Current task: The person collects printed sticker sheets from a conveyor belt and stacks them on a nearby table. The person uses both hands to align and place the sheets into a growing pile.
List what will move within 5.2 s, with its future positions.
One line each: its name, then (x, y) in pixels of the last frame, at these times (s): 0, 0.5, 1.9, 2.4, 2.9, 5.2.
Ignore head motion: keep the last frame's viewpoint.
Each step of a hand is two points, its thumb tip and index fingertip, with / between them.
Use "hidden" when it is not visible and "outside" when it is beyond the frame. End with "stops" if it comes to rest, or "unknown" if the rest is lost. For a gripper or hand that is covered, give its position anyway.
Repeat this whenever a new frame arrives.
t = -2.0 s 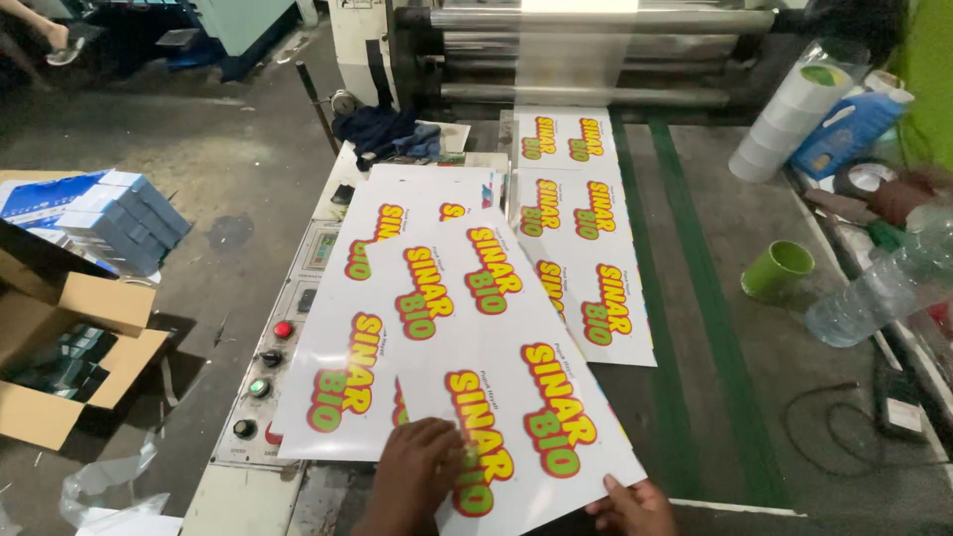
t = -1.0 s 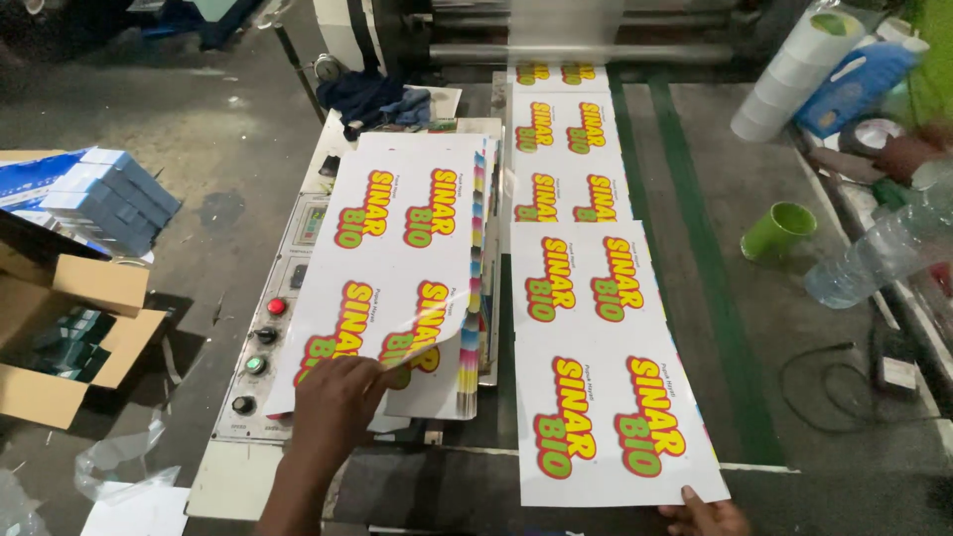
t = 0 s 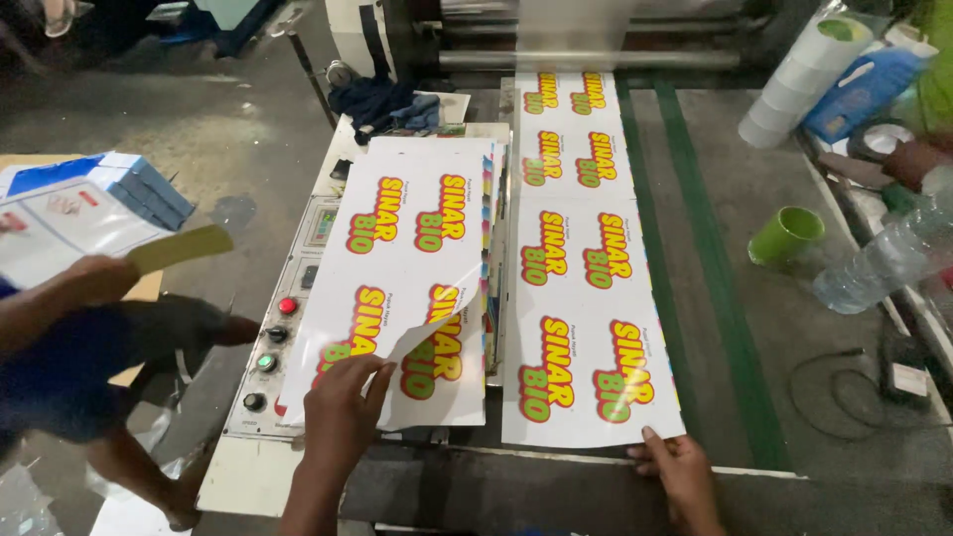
Sinar Bio printed sheet: (584, 313) (550, 150) (550, 150) (550, 150) (550, 150) hidden
Sinar Bio printed sheet: (399, 275) (393, 273) (596, 337) (606, 354) (591, 349) (537, 153)
left hand: (391, 369)/(384, 365) (422, 391)/(419, 379) (415, 424)/(415, 402) (394, 376)/(384, 372) (400, 385)/(395, 372) (403, 414)/(398, 393)
right hand: (648, 432)/(646, 435) (628, 444)/(624, 434) (689, 466)/(687, 461) (693, 494)/(695, 483) (674, 485)/(676, 474) unknown

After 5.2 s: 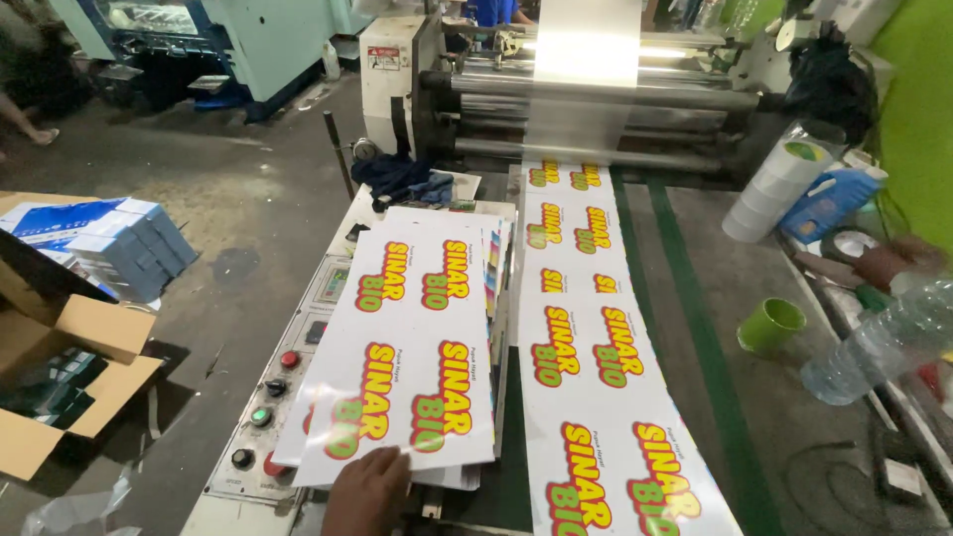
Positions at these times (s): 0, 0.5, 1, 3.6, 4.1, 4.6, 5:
Sinar Bio printed sheet: (410, 335) (424, 339) (439, 328) hidden hidden (623, 416) (621, 362)
Sinar Bio printed sheet: hidden hidden hidden (412, 327) (423, 331) (434, 333) (433, 332)
left hand: (407, 478)/(405, 455) (412, 445)/(409, 434) (423, 452)/(421, 441) (425, 453)/(420, 448) (415, 430)/(407, 435) (413, 436)/(409, 427) (416, 440)/(414, 433)

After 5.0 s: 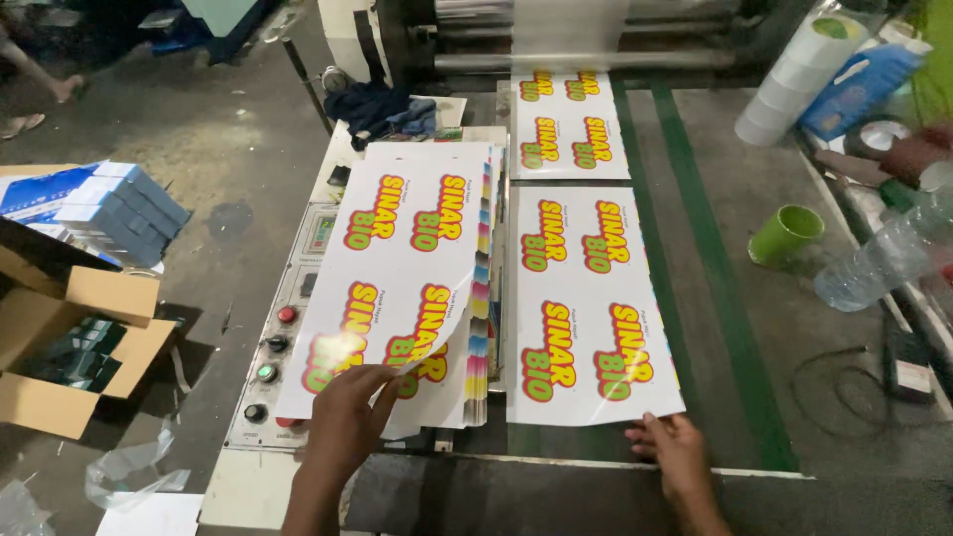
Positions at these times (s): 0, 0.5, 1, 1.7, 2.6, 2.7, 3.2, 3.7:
Sinar Bio printed sheet: (587, 295) (570, 119) stops
Sinar Bio printed sheet: (399, 275) (385, 248) (412, 276) (472, 333) (607, 354) (600, 349) (583, 288) (579, 259)
Sinar Bio printed sheet: hidden (414, 301) (414, 301) (414, 301) (391, 269) (394, 268) (397, 273) (417, 293)
left hand: (398, 384)/(396, 377) (338, 348)/(333, 345) (399, 365)/(394, 356) (491, 437)/(492, 417) (412, 396)/(408, 386) (411, 393)/(405, 381) (408, 395)/(403, 384) (491, 419)/(483, 420)
right hand: (649, 416)/(646, 413) (632, 418)/(630, 408) (573, 415)/(567, 398) (590, 432)/(588, 415) (706, 488)/(710, 475) (698, 483)/(702, 469) (661, 392)/(660, 382) (593, 434)/(588, 419)

